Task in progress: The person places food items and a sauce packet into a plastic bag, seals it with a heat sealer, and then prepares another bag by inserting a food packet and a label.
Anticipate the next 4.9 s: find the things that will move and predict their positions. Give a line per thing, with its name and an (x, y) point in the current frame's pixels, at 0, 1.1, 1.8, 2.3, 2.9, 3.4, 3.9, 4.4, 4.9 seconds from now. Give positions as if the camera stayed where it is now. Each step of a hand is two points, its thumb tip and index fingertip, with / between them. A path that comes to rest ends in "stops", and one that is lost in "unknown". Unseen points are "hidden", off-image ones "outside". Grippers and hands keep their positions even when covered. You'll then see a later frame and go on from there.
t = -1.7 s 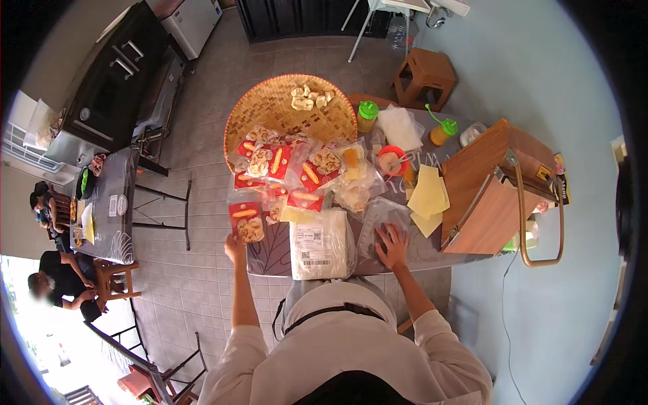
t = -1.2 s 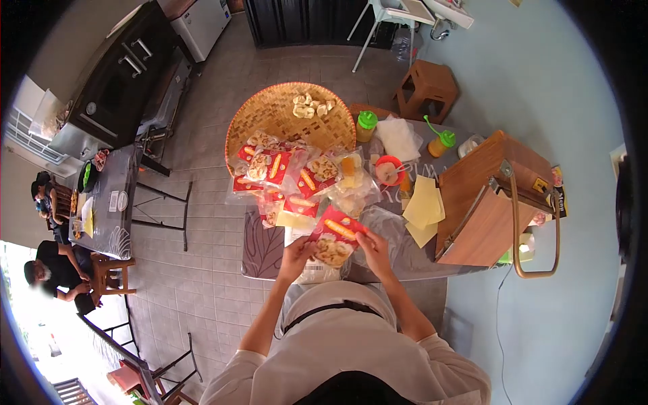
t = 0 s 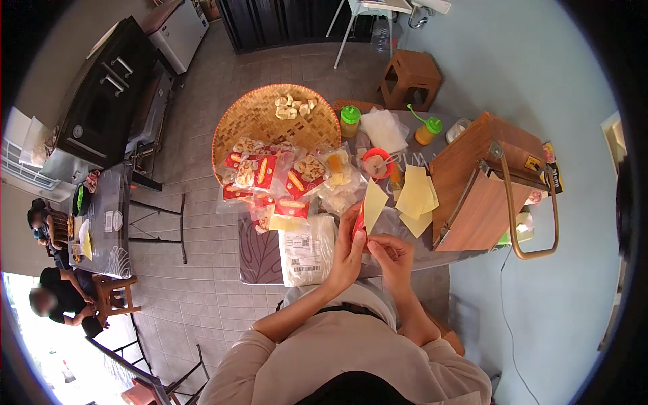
yellow sticker backing sheet: (375, 202) hidden (370, 202) (363, 203) (366, 202) (367, 200) (368, 201) (376, 206) (386, 211)
left hand: (362, 229)/(359, 205) (363, 230)/(349, 201) (361, 233)/(356, 206) (358, 232)/(348, 210) (360, 233)/(352, 208) (362, 231)/(354, 208) (363, 232)/(355, 209) (363, 231)/(364, 213) (365, 230)/(374, 216)

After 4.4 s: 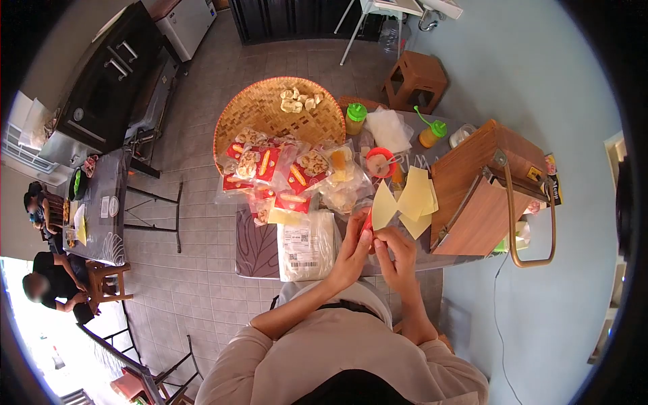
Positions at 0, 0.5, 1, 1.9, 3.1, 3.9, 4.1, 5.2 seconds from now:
red printed sticker label: (368, 220) (374, 222) (366, 218) (372, 218) (334, 207) (345, 215) (339, 212) (314, 211)
yellow sticker backing sheet: (383, 206) (391, 211) (379, 201) (384, 196) (347, 191) (355, 197) (350, 194) (317, 193)
left hand: (368, 230)/(370, 211) (370, 229)/(379, 215) (370, 229)/(366, 205) (376, 236)/(368, 209) (338, 218)/(332, 195) (350, 229)/(340, 203) (346, 226)/(337, 202) (321, 227)/(309, 202)
right hand: (379, 241)/(375, 236) (379, 242)/(378, 238) (378, 242)/(377, 239) (379, 243)/(382, 239) (350, 233)/(347, 226) (353, 241)/(356, 235) (354, 242)/(356, 235) (329, 241)/(328, 234)

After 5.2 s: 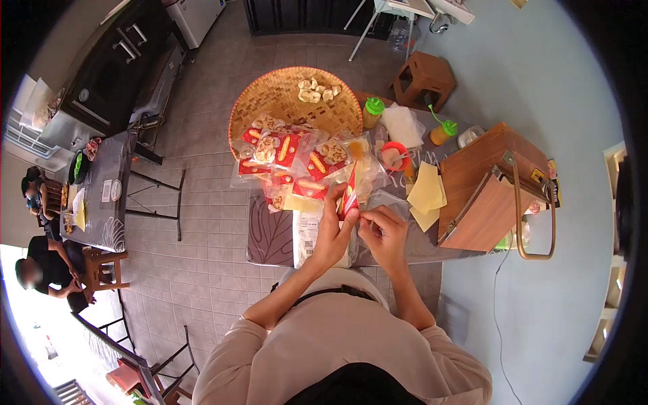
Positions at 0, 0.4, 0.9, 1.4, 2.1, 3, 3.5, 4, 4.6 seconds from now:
red printed sticker label: (349, 193) (327, 194) (288, 193) (287, 203) (293, 208) (283, 212) (265, 220) (271, 222) (260, 206)
yellow sticker backing sheet: (353, 176) (336, 178) (293, 178) (295, 188) (305, 201) (287, 215) (275, 227) (272, 235) (279, 210)
left hand: (356, 209)/(344, 185) (333, 206)/(324, 182) (292, 207)/(283, 184) (291, 214)/(285, 191) (291, 213)/(300, 200) (273, 210)/(273, 208) (257, 210)/(258, 206) (265, 221)/(267, 216) (245, 203)/(247, 199)
right hand: (362, 223)/(362, 216) (343, 221)/(341, 214) (300, 219)/(299, 214) (295, 226)/(295, 219) (296, 226)/(295, 221) (303, 223)/(304, 221) (288, 225)/(290, 229) (275, 220)/(277, 224) (285, 218)/(287, 227)

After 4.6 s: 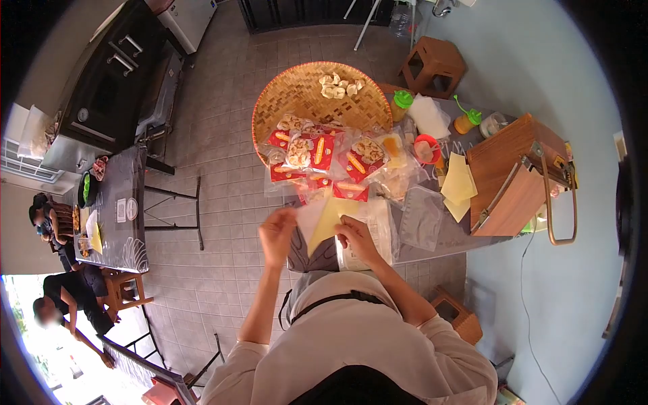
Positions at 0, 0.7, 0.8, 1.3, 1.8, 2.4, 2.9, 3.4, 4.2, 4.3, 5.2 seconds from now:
red printed sticker label: (310, 218) (232, 207) (244, 210) (239, 198) (328, 195) (447, 215) (451, 230) (431, 221) (423, 223) stops
yellow sticker backing sheet: (332, 221) (316, 231) (311, 225) (346, 215) (460, 174) (459, 183) stops
left hand: (292, 215)/(295, 212) (217, 211)/(218, 213) (226, 211)/(226, 212) (228, 210)/(228, 209) (329, 212)/(328, 212) (444, 218)/(442, 218) (461, 229)/(457, 219) (416, 225)/(411, 222) (413, 226)/(409, 221) stops
right hand: (337, 227)/(340, 236) (325, 242)/(331, 239) (314, 241)/(320, 238) (360, 223)/(361, 219) (460, 192)/(463, 191) (434, 247)/(448, 220) (454, 235)/(453, 226) (441, 229)/(441, 220) (433, 233)/(434, 230) stops

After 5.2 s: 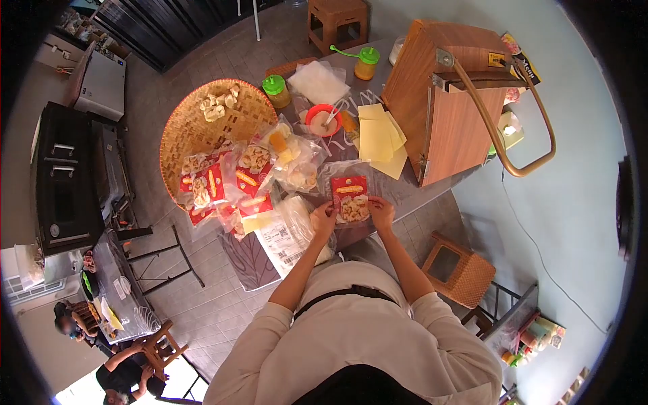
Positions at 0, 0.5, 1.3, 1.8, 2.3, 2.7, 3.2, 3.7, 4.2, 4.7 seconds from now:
left hand: (337, 210)/(332, 202) (337, 210)/(332, 203) (337, 208)/(332, 204) (338, 209)/(333, 204) (338, 209)/(333, 204) (334, 211)/(330, 199) (352, 219)/(344, 188) (359, 226)/(342, 185) stops
right hand: (368, 202)/(371, 198) (368, 201)/(370, 198) (367, 201)/(370, 199) (368, 202)/(369, 199) (365, 202)/(367, 199) (365, 208)/(365, 198) (356, 192)/(359, 172) (352, 202)/(357, 178) (358, 198)/(362, 175) (353, 202)/(357, 181)

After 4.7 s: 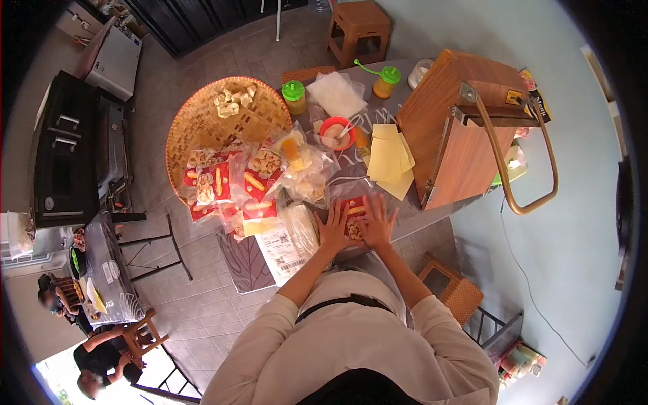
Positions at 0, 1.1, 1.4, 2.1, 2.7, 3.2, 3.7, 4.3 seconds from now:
red printed sticker label: (353, 219) (358, 219) (370, 210) (329, 237) (315, 250) (309, 262) (308, 265) (294, 254)
clear plastic bag: (352, 213) (356, 213) (366, 204) (329, 230) (315, 243) (312, 254) (308, 255) (293, 249)
left hand: (360, 245)/(347, 204) (359, 246)/(348, 211) (356, 227)/(340, 204) (303, 222)/(312, 223) (302, 244)/(307, 240) (306, 252)/(301, 244) (302, 255)/(302, 250) (300, 272)/(290, 244)
right hand: (357, 218)/(364, 198) (372, 218)/(381, 213) (391, 216)/(388, 216) (344, 239)/(343, 236) (335, 229)/(332, 222) (333, 239)/(331, 226) (326, 245)/(325, 236) (330, 251)/(321, 247)

